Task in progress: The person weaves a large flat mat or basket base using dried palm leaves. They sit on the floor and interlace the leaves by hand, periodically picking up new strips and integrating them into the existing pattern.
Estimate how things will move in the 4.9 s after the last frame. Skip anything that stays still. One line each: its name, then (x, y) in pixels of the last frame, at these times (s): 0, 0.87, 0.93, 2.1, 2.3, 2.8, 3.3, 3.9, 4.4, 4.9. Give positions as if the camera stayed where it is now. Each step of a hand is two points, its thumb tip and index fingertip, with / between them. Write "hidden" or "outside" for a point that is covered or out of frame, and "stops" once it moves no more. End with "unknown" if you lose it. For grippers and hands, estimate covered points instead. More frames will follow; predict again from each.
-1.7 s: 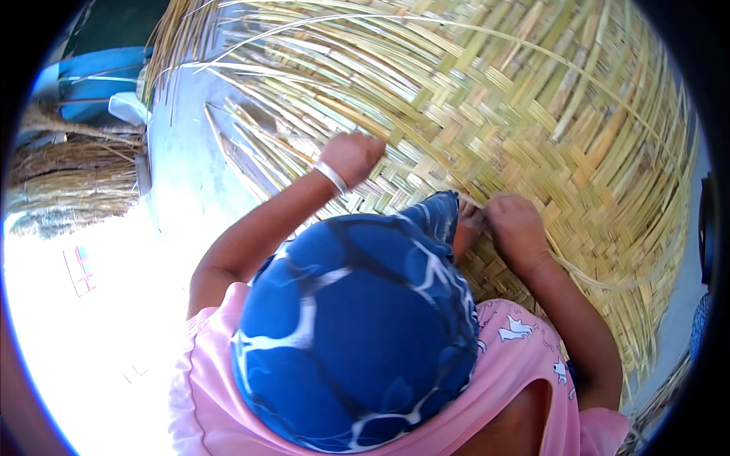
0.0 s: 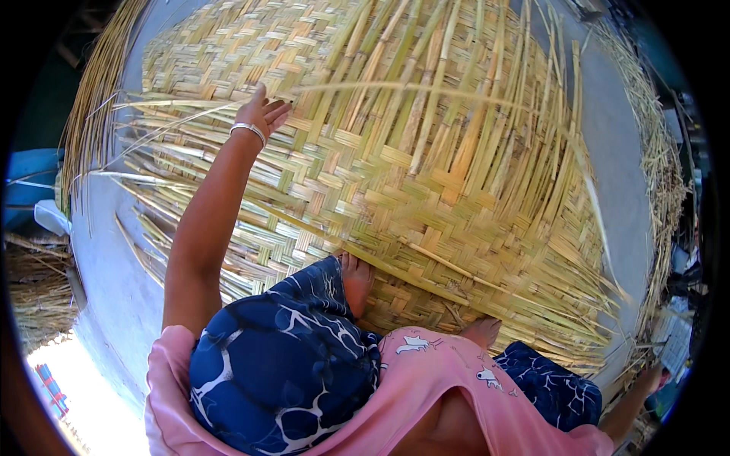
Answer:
long pale yellow reed strip: (422, 89) (432, 150) (439, 166) (516, 234) (564, 219) (559, 175) (567, 178) (563, 182) (570, 212) (565, 164)
left hand: (261, 85)/(270, 99) (260, 102)/(278, 92) (264, 111)/(282, 109) unknown
right hand: (674, 329)/(675, 336) (525, 180)/(528, 191) (542, 204)/(542, 209) (514, 286)/(517, 280) (560, 244)/(558, 246) (558, 200)/(557, 200) (565, 195)/(563, 194) (563, 193)/(558, 196) (580, 186)/(568, 180) (570, 187)/(557, 181)

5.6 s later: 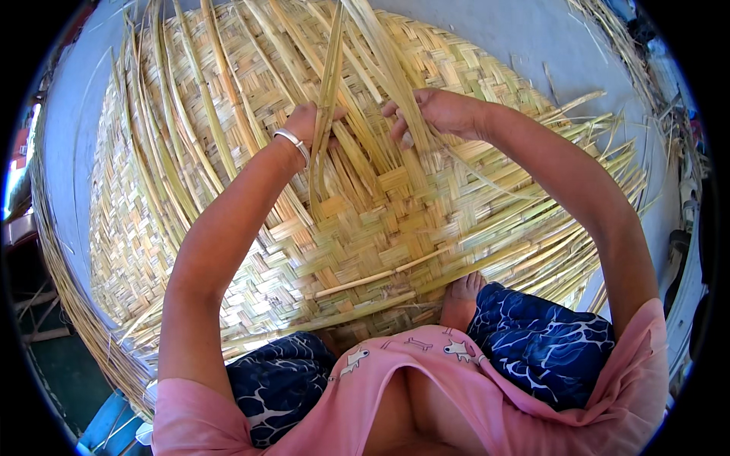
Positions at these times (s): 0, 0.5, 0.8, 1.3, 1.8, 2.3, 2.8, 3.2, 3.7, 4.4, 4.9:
long pale yellow reed strip: (371, 71) (377, 79) (375, 88) (374, 94) (371, 98) (438, 135) (385, 95) (372, 94) (278, 151) (280, 176) (268, 177)
left hand: (346, 107)/(341, 114) (340, 83)/(361, 97) (359, 102)/(359, 113) (357, 107)/(354, 114) (362, 107)/(355, 116) (357, 107)/(348, 110) (345, 77)/(369, 80) (265, 54)/(276, 62) (146, 217)/(147, 212) (194, 233)/(199, 233) (184, 230)/(189, 233)
right hand: (403, 125)/(390, 117) (404, 128)/(388, 118) (400, 128)/(386, 107) (375, 123)/(371, 111) (373, 124)/(367, 115) (378, 118)/(377, 111) (396, 97)/(394, 76) (394, 114)/(385, 109) (413, 109)/(414, 104) (442, 106)/(439, 97) (460, 99)/(451, 92)

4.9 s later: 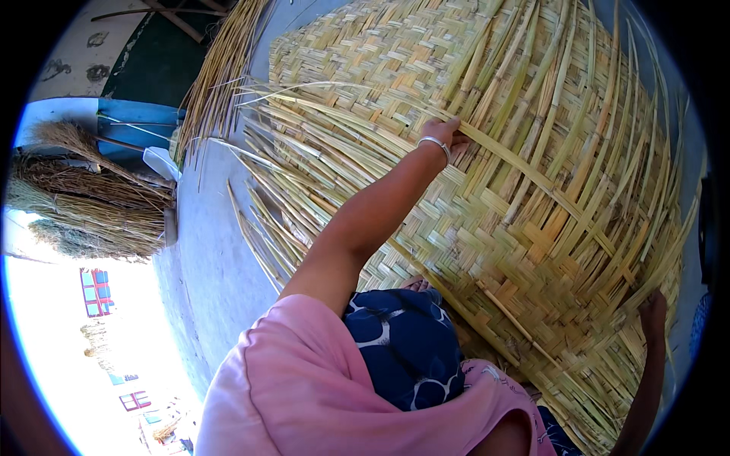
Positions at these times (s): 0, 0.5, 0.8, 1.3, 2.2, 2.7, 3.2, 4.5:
long pale yellow reed strip: (538, 179) (534, 175) (541, 189) (585, 230) (589, 231) (588, 228) (573, 255) (571, 254)
left hand: (457, 115)/(452, 121) (423, 101)/(424, 106) (412, 100)/(401, 106) (561, 204)/(564, 194) (565, 212)/(553, 195) (565, 210)/(557, 191) (553, 235)/(540, 222) (552, 236)/(545, 220)
right hand: (647, 307)/(649, 297) (644, 302)/(644, 295) (643, 303)/(645, 296) (643, 303)/(647, 298) (644, 291)/(648, 296) (643, 291)/(647, 293) (628, 310)/(633, 313) (623, 316)/(625, 313)

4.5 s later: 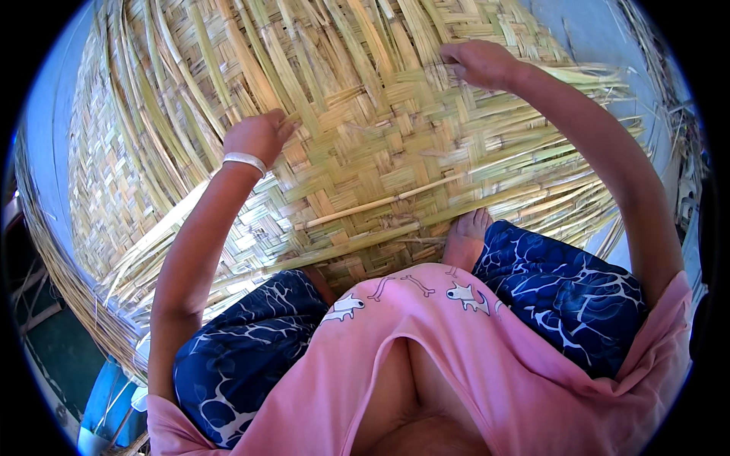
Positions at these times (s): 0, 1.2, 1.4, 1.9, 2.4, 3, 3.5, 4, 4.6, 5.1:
long pale yellow reed strip: (348, 97) (370, 93) (348, 96) (264, 130) (238, 143) (254, 142) (275, 88) (284, 108) (233, 139) (212, 171)
left hand: (294, 124)/(277, 124) (351, 120)/(358, 94) (336, 140)/(342, 116) (173, 201)/(182, 187) (153, 202)/(160, 197) (139, 103)/(131, 96) (241, 84)/(218, 85) (240, 103)/(248, 93) (119, 195)/(135, 183) (107, 280)/(110, 276)
right hand: (456, 66)/(455, 62) (458, 68)/(454, 61) (465, 68)/(442, 54) (404, 78)/(398, 79) (285, 129)/(282, 117) (289, 129)/(291, 119) (278, 119)/(287, 111) (279, 124)/(282, 116) (278, 120)/(280, 110) (275, 127)/(267, 123)

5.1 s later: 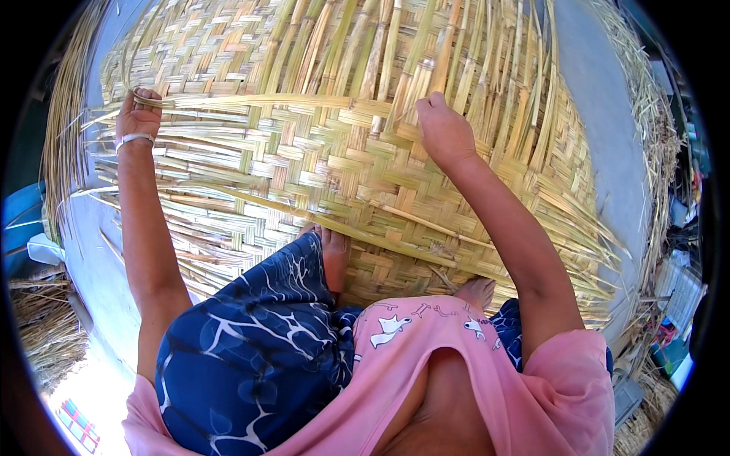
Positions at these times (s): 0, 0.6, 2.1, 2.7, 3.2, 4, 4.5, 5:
long pale yellow reed strip: (325, 101) (343, 84) (333, 61) (313, 92) (310, 96) (272, 98) (320, 66) (332, 67)
left hand: (129, 92)/(136, 92) outside (308, 33)/(317, 31) (233, 50)/(238, 58) (225, 54)/(218, 66) (99, 114)/(104, 115) (284, 29)/(284, 23) (321, 52)/(309, 52)
right hand: (427, 122)/(422, 113) (367, 104)/(375, 105) (375, 102)/(374, 101) (386, 121)/(378, 104) (377, 138)/(375, 121) (309, 100)/(314, 96) (312, 85)/(323, 89) (320, 85)/(328, 85)

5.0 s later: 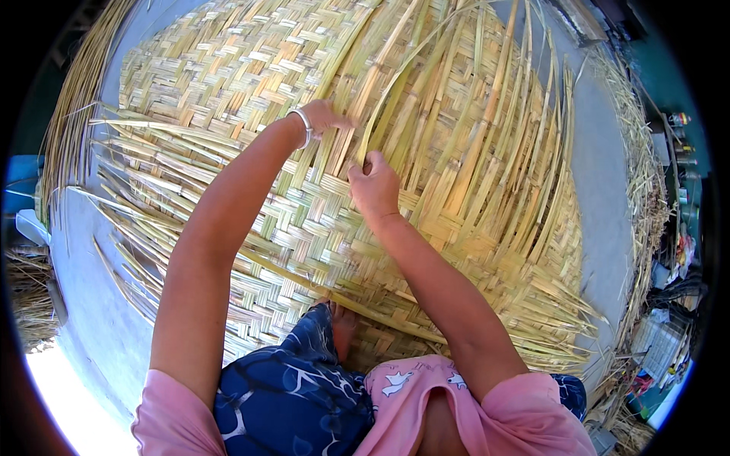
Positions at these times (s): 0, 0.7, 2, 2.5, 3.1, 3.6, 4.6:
long pale yellow reed strip: (365, 142) (307, 136) (300, 153) (429, 213) stops
long yellow-green reed strip: (371, 312) (371, 312) (371, 312) (371, 312) (417, 319) (427, 318) (431, 296)
left hand: (359, 125)/(342, 117) (203, 81)/(215, 83) (301, 189)/(300, 167) (291, 165)/(292, 153) (355, 304)/(364, 294) (362, 305)/(348, 298) (320, 283)/(304, 274)
right hand: (355, 166)/(362, 164) (348, 173)/(349, 163) (354, 208)/(352, 183) (455, 265)/(445, 253) (487, 354)/(489, 342) (496, 345)/(500, 347) (498, 330)/(504, 326)

